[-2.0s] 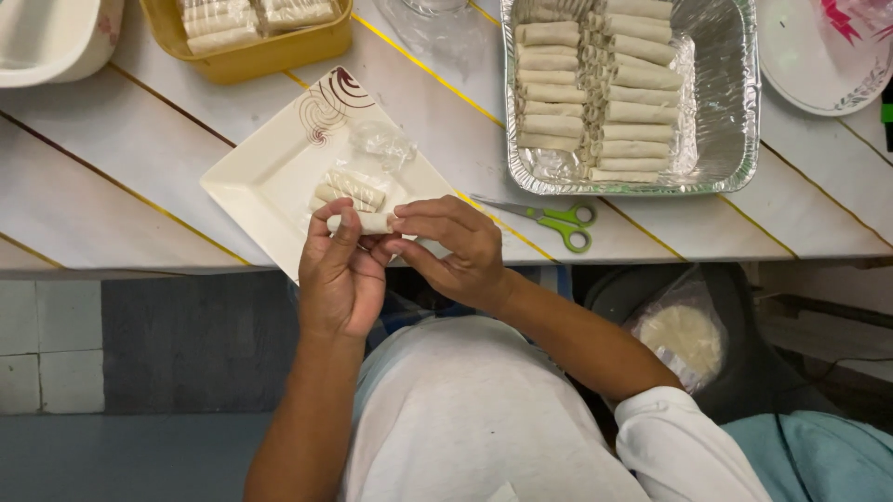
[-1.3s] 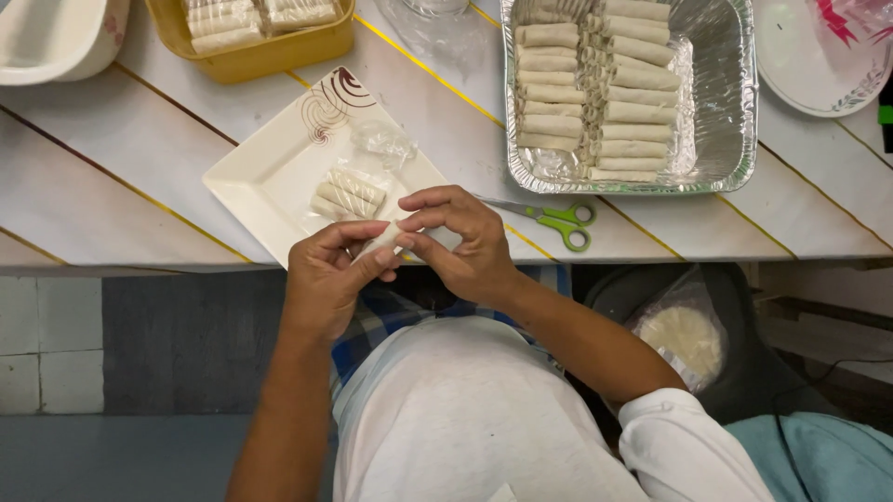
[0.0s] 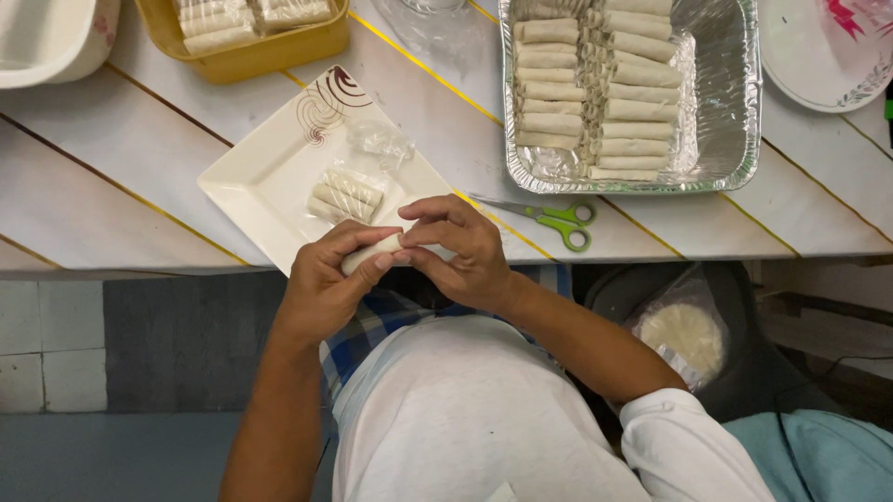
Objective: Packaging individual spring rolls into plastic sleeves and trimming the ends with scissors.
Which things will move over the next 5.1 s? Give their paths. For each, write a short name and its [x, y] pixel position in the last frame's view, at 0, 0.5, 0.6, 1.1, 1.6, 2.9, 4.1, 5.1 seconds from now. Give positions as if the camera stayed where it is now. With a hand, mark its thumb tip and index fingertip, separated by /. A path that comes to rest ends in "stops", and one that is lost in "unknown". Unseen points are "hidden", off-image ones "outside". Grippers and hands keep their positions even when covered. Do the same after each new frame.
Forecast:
white spring roll: [371, 254] [329, 239] [302, 222] [307, 185] [282, 176] [365, 162] stops
left hand: [392, 252]/[394, 227] [349, 242]/[349, 214] [324, 221]/[319, 193] [325, 190]/[325, 174] [298, 180]/[296, 168] [374, 171]/[366, 161] [371, 164]/[371, 159] [371, 167]/[366, 165]
right hand: [400, 249]/[400, 240] [395, 234]/[406, 192] [394, 192]/[402, 142] [378, 111]/[375, 109] [375, 105]/[368, 94] [385, 107]/[377, 85] [387, 110]/[383, 92] [393, 111]/[384, 95]

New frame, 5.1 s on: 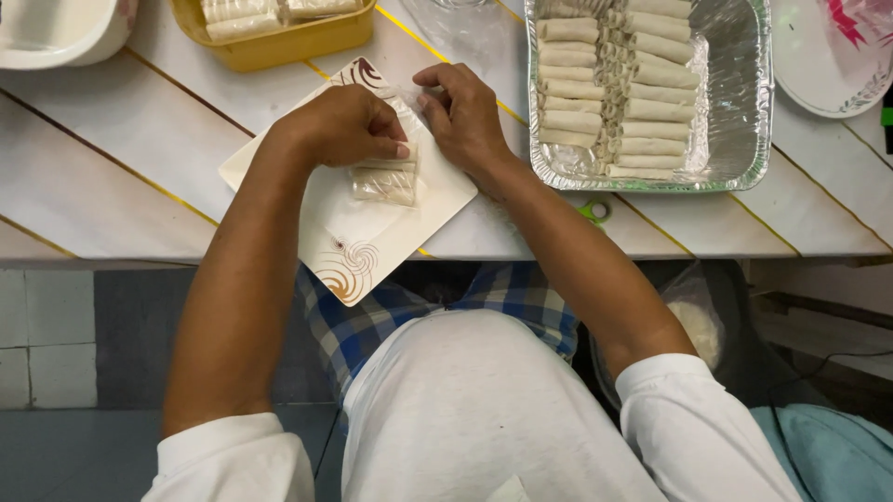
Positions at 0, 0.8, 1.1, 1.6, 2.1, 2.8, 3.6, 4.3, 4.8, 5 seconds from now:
white spring roll: [396, 151] [395, 152] [398, 151] [389, 148] [414, 202] [431, 223] [428, 228] [426, 230] [399, 178] [397, 178]
clear plastic sleeve of spring rolls: [385, 172] [385, 173] [389, 171] [398, 140] stops
left hand: [404, 155]/[397, 154] [402, 155]/[398, 152] [400, 161]/[395, 154] [402, 157]/[399, 133] [425, 211]/[426, 190] [445, 231]/[451, 215] [431, 230]/[437, 217] [431, 231]/[436, 219] [399, 162]/[395, 149] [398, 158]/[396, 149]
right hand: [426, 99]/[418, 83] [426, 98]/[418, 82] [430, 95]/[422, 81] [462, 138]/[457, 111] [449, 218]/[453, 187] [450, 227]/[450, 217] [445, 238]/[451, 216] [442, 233]/[443, 224] [439, 232]/[452, 182] [430, 231]/[443, 180]

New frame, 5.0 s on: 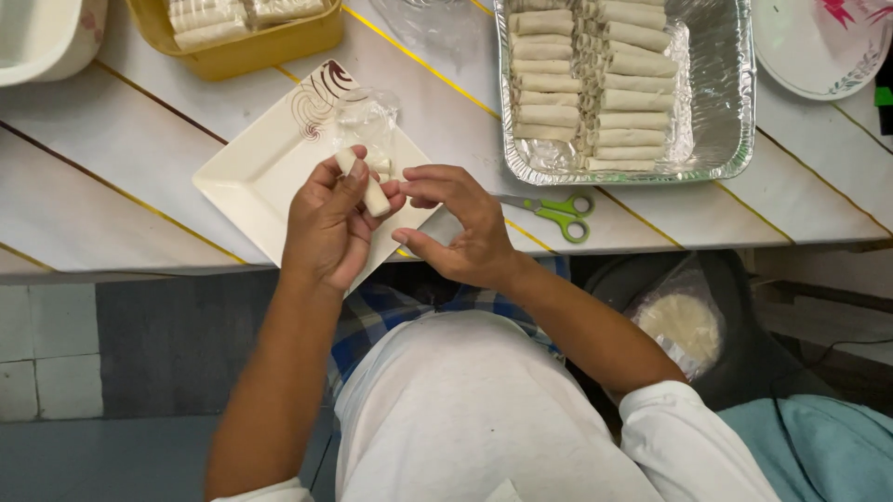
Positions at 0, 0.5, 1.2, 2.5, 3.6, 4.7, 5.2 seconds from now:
white spring roll: [363, 183] [371, 193] [357, 200] [410, 269] [455, 244] [465, 229] [465, 232]
green-handled scissors: [541, 208] [541, 208] [541, 208] [562, 222] [561, 281] [529, 265] [530, 267]
left hand: [361, 163]/[362, 154] [375, 173]/[366, 162] [349, 187]/[341, 185] [422, 274]/[410, 253] [469, 248]/[463, 225] [484, 233]/[477, 211] [485, 232]/[479, 216]
right hand: [392, 236]/[400, 184] [393, 218]/[394, 188] [533, 223]/[535, 208] [583, 231]/[588, 217] [546, 337]/[529, 291] [510, 326]/[499, 283] [510, 324]/[501, 286]

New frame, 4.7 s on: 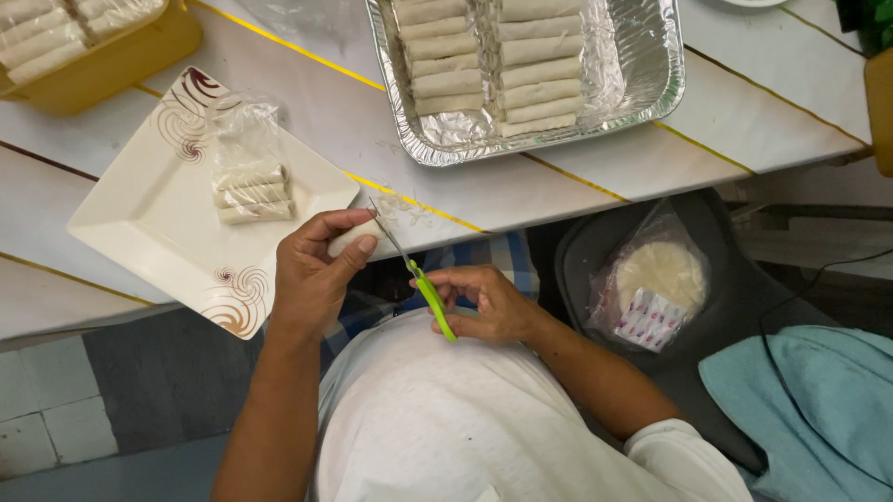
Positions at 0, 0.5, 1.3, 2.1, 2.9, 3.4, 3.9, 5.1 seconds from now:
green-handled scissors: [414, 271] [417, 271] [433, 262] [419, 272] [418, 273] [419, 272] [428, 265] [422, 274]
left hand: [375, 238]/[367, 215] [376, 236]/[373, 219] [391, 246]/[374, 218] [386, 241]/[376, 221] [382, 243]/[375, 225] [381, 240]/[378, 225] [385, 242]/[375, 217] [386, 240]/[385, 225]
right hand: [431, 328]/[416, 283] [432, 325]/[419, 286] [444, 318]/[430, 279] [438, 333]/[419, 294] [435, 331]/[417, 296] [434, 329]/[420, 298] [442, 323]/[424, 288] [443, 333]/[420, 300]

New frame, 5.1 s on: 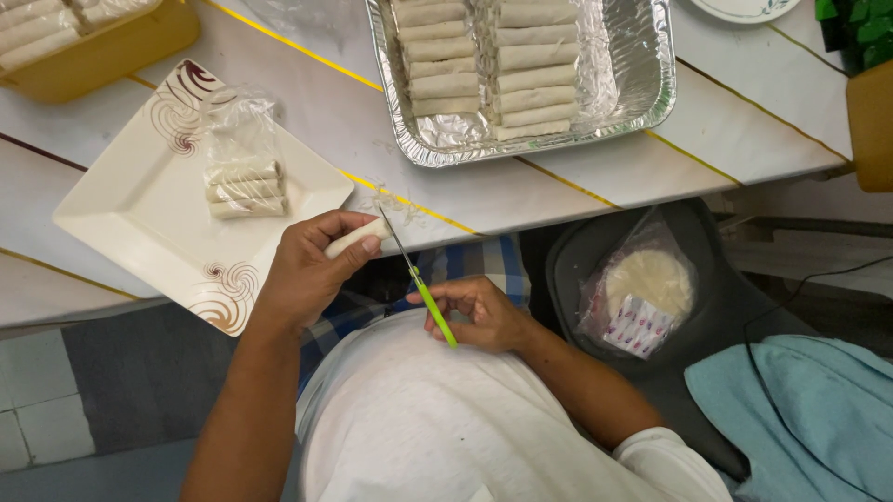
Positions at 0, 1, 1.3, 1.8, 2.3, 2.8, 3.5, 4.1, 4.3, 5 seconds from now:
white spring roll: [354, 238] [355, 236] [355, 239] [358, 242] [358, 238] [361, 239] [365, 231] [334, 227] [322, 214] [258, 248]
green-handled scissors: [414, 273] [422, 268] [420, 270] [420, 273] [423, 274] [438, 258] [437, 256] [447, 254] [441, 256] [414, 263]
left hand: [380, 238]/[379, 223] [365, 230]/[375, 225] [368, 233]/[377, 227] [381, 244]/[378, 234] [380, 237]/[374, 231] [379, 240]/[375, 223] [368, 230]/[371, 215] [344, 225]/[335, 202] [324, 207]/[323, 198] [257, 247]/[234, 244]
right hand: [434, 333]/[412, 300] [436, 324]/[417, 292] [437, 330]/[417, 295] [439, 334]/[416, 299] [442, 335]/[419, 298] [450, 318]/[431, 280] [449, 315]/[430, 278] [457, 308]/[440, 271] [454, 312]/[433, 274] [432, 325]/[413, 290]

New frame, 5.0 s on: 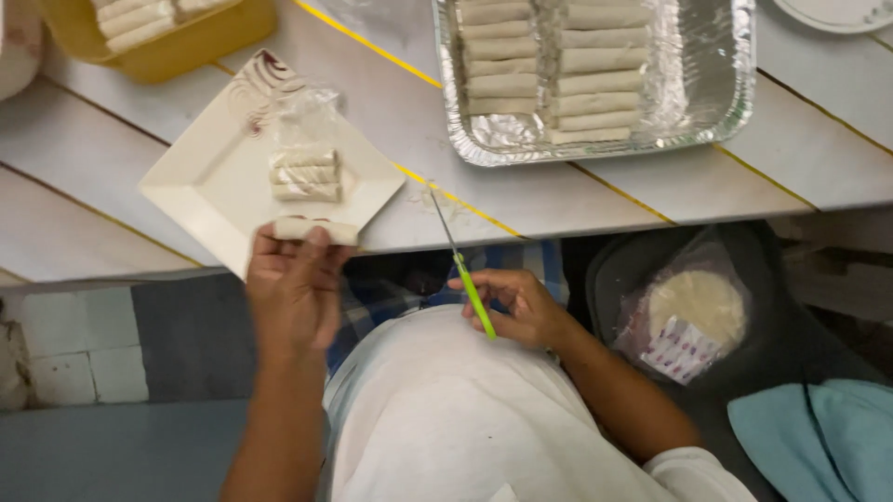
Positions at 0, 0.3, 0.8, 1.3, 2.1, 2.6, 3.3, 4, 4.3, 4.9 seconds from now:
white spring roll: [315, 230] [272, 221] [291, 168] [301, 162] [300, 146] [299, 148] [294, 147] [292, 153] [336, 189] [386, 205]
green-handled scissors: [459, 259] [446, 261] [443, 252] [448, 252] [440, 253] [437, 253] [435, 250] [440, 239] [440, 243] [450, 252]
left hand: [315, 229]/[295, 224] [273, 217]/[242, 197] [296, 156]/[265, 148] [277, 177]/[289, 134] [288, 158]/[289, 143] [283, 154]/[287, 148] [283, 162]/[287, 151] [278, 168]/[286, 145] [338, 203]/[345, 173] [386, 214]/[396, 192]
right hand: [471, 322]/[455, 285] [458, 320]/[442, 285] [453, 309]/[437, 274] [456, 308]/[441, 273] [444, 310]/[432, 273] [443, 305]/[429, 271] [443, 307]/[429, 273] [442, 298]/[432, 261] [443, 303]/[433, 262] [463, 316]/[443, 278]

